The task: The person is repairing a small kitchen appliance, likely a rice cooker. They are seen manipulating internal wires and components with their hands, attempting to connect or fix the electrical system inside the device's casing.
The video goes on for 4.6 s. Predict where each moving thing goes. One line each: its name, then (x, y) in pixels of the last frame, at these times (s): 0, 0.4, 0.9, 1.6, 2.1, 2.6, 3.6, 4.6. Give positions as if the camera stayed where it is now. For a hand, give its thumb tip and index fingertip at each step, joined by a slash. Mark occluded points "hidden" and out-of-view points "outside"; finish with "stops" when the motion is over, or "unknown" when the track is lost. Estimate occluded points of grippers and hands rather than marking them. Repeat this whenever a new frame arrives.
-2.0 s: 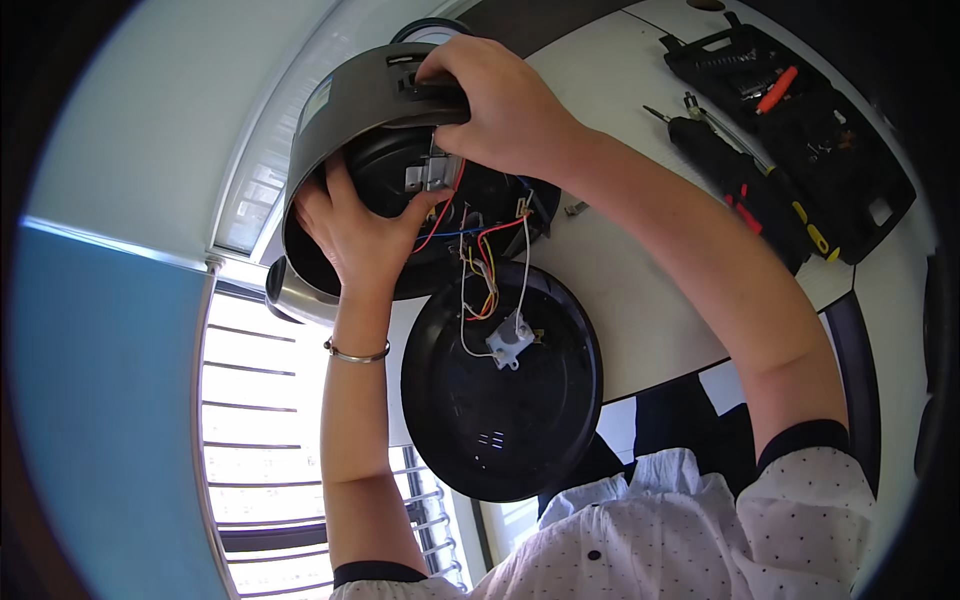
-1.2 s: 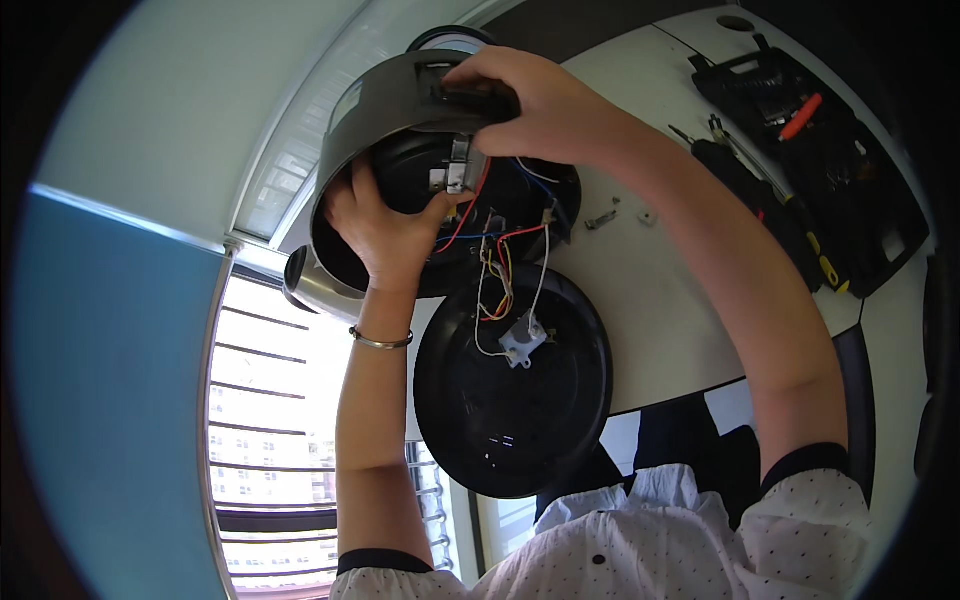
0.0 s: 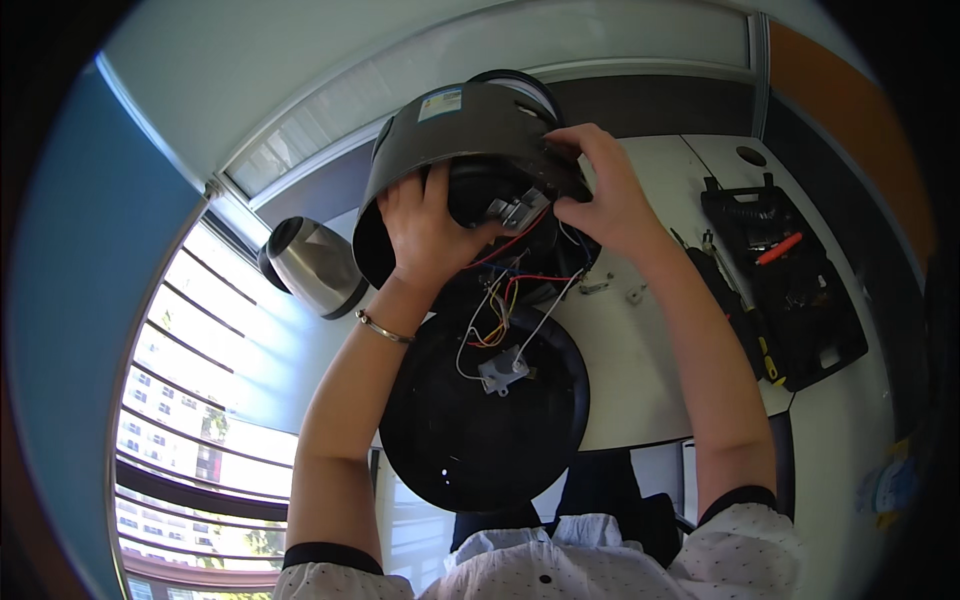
left hand: (494, 224)/(448, 148) (498, 219)/(456, 142) (497, 227)/(440, 145) (508, 233)/(449, 146) (517, 246)/(479, 154) (507, 244)/(475, 164) (523, 246)/(477, 163) (529, 299)/(515, 272)
right hand: (568, 195)/(553, 141) (563, 187)/(554, 140) (546, 183)/(540, 140) (559, 186)/(552, 143) (581, 215)/(584, 168) (578, 205)/(584, 163) (575, 203)/(587, 163) (579, 199)/(593, 162)

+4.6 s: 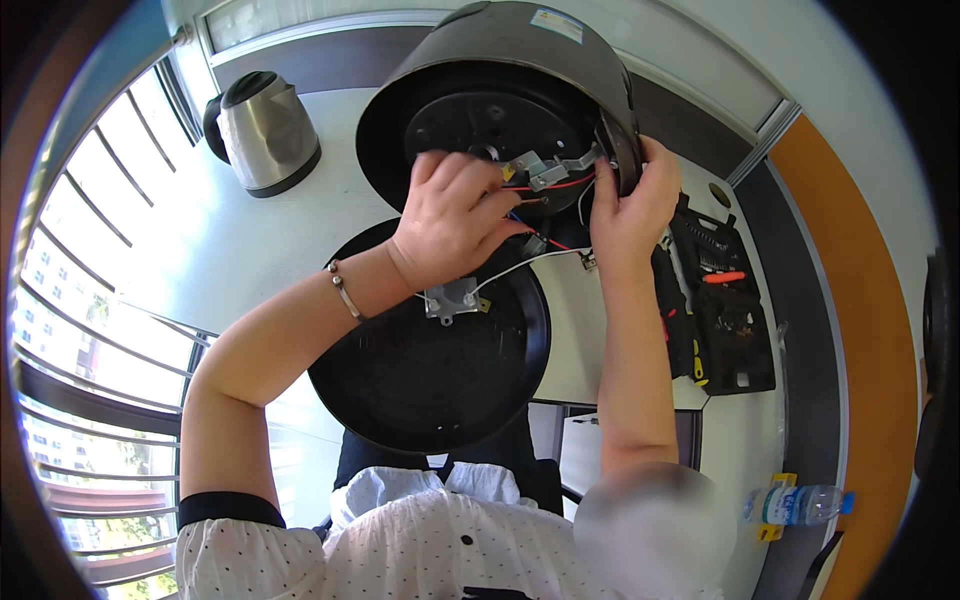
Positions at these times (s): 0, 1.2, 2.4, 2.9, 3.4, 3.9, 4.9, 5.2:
dark grey rice cooker body: (499, 117) (506, 125) (512, 134) (499, 125) (499, 124) (504, 131) (509, 125) (507, 121)
left hand: (514, 230)/(516, 199) (541, 243)/(539, 241) (501, 283)/(509, 269) (493, 274)/(494, 273) (501, 272)/(499, 270) (515, 270)/(530, 274) (511, 146)/(577, 87) (506, 145)/(565, 80)
right hand: (601, 159)/(635, 136) (596, 160)/(631, 139) (596, 156)/(630, 141) (599, 159)/(631, 141) (599, 164)/(633, 143) (598, 164)/(633, 141) (618, 165)/(651, 148) (614, 173)/(645, 153)

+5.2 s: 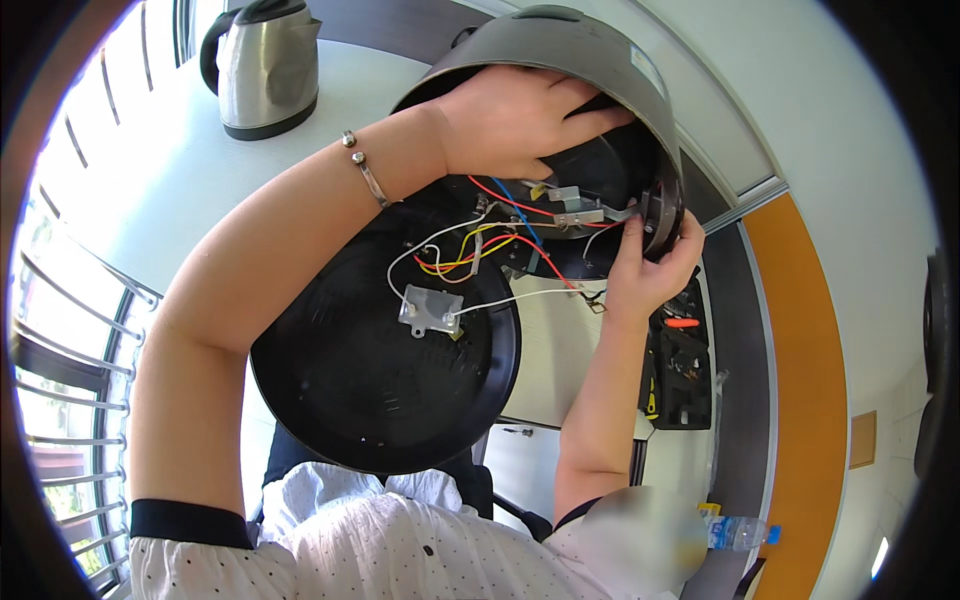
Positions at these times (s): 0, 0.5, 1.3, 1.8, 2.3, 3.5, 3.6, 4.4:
dark grey rice cooker body: (547, 135) (562, 131) (615, 142) (608, 144) (573, 135) (576, 133) (574, 135) (567, 140)
left hand: (537, 157)/(629, 120) (587, 201)/(642, 162) (637, 189)/(668, 190) (629, 180)/(673, 191) (590, 231)/(613, 202) (637, 169)/(680, 174) (636, 173)/(677, 177) (641, 180)/(651, 177)
right hand: (631, 215)/(667, 207) (628, 219)/(670, 211) (611, 216)/(663, 201) (611, 216)/(662, 198) (622, 214)/(665, 201) stops

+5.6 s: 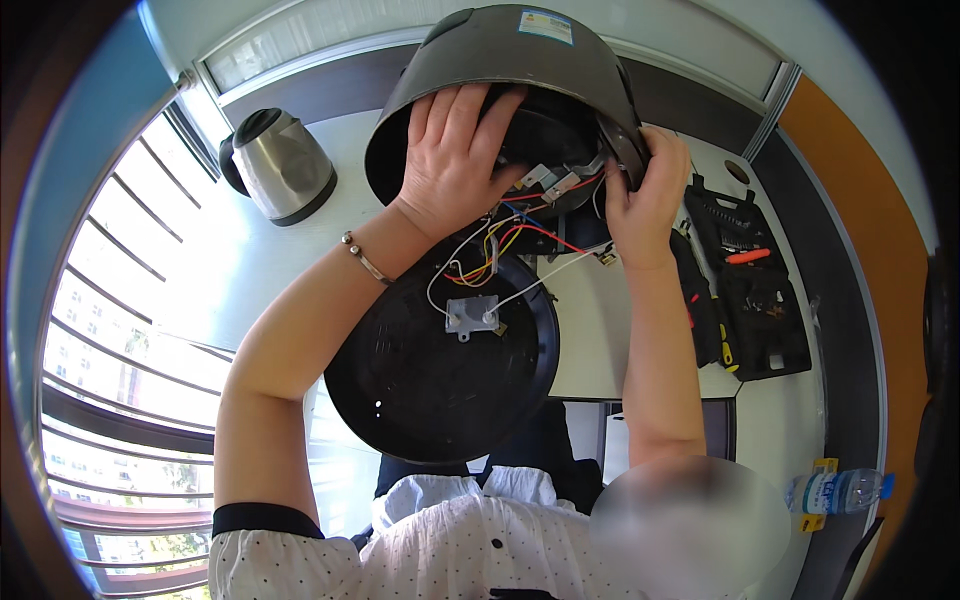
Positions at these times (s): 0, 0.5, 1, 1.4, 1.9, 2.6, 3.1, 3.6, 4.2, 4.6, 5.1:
dark grey rice cooker body: (507, 126) (506, 125) (504, 126) (511, 118) (524, 115) stops
left hand: (517, 166)/(527, 96) (515, 162)/(530, 79) (524, 156)/(534, 79) (510, 154)/(511, 81) (499, 150)/(505, 76) (497, 147)/(496, 72) stops
right hand: (611, 160)/(637, 131) (611, 161)/(637, 130) (612, 159)/(637, 130) (601, 161)/(627, 126) (596, 168)/(629, 125) (559, 211)/(575, 203) (530, 192)/(551, 186) (527, 193)/(557, 184) (531, 205)/(555, 184) (532, 204)/(555, 187) (528, 206)/(548, 194)

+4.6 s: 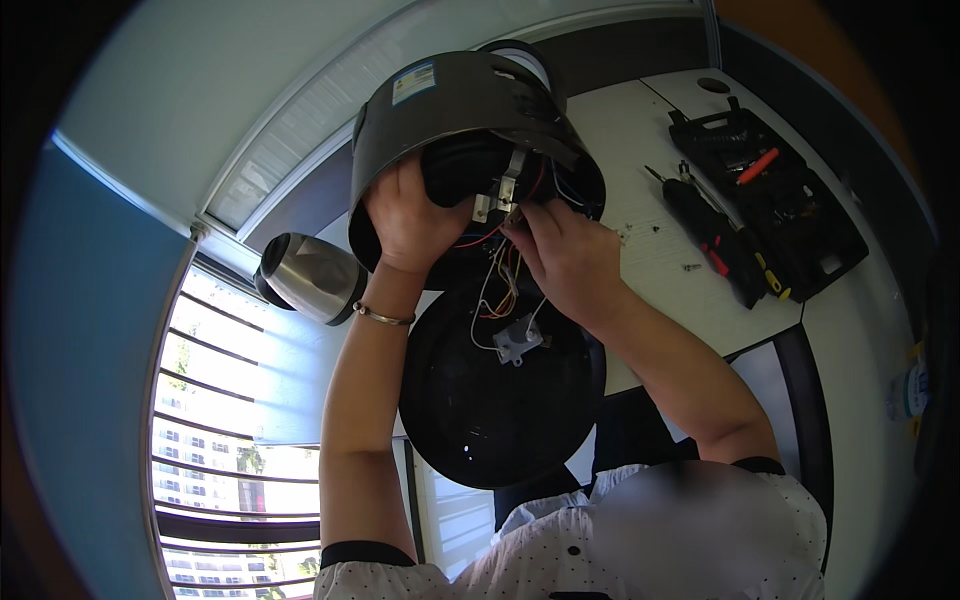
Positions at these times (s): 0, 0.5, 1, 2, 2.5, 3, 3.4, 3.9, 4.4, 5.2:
dark grey rice cooker body: (473, 162) (473, 160) (476, 161) (476, 159) (462, 165) (450, 173) (455, 167) (470, 168) (472, 170) (454, 164)
left hand: (467, 188)/(420, 131) (466, 189)/(420, 132) (456, 186)/(419, 132) (464, 186)/(415, 133) (467, 189)/(425, 135) (476, 189)/(429, 135) (472, 188)/(426, 138) (454, 188)/(402, 139) (456, 190)/(395, 142) (444, 198)/(395, 153)
right hand: (513, 230)/(524, 205) (511, 233)/(523, 214) (507, 236)/(526, 224) (506, 238)/(529, 215) (520, 212)/(540, 176) (527, 204)/(507, 169) (547, 206)/(528, 185) (547, 209)/(537, 188) (545, 227)/(554, 209) (522, 179)/(538, 123)

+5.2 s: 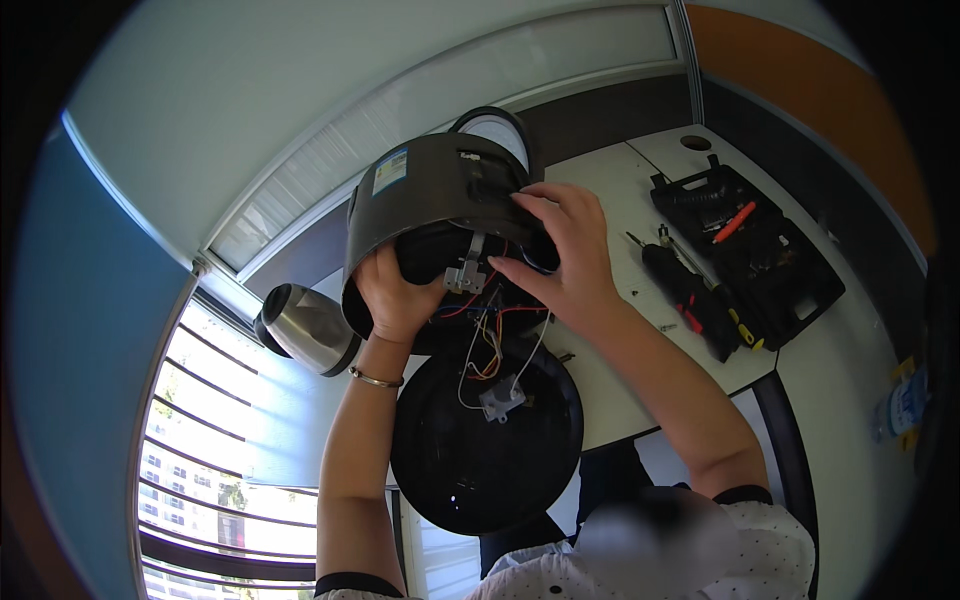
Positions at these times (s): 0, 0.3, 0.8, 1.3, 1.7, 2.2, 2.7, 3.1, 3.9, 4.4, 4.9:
dark grey rice cooker body: (447, 237) (444, 235) (444, 234) (439, 255) (451, 243) (447, 245) (438, 256) (432, 256) (434, 249) (434, 251) (411, 259)
left hand: (437, 266)/(393, 222) (435, 265)/(396, 222) (438, 267)/(400, 220) (463, 257)/(416, 209) (462, 245)/(416, 195) (465, 249)/(420, 195) (455, 271)/(432, 233) (510, 250)/(495, 250) (513, 245)/(503, 245) (505, 246)/(494, 255) (478, 273)/(472, 266)
right hand: (507, 254)/(522, 203) (506, 243)/(505, 199) (508, 232)/(505, 199) (520, 218)/(521, 187) (517, 208)/(520, 168) (517, 207)/(513, 172) (527, 207)/(516, 174) (524, 214)/(508, 182) (535, 231)/(507, 187) (537, 240)/(501, 194) (505, 269)/(478, 221)

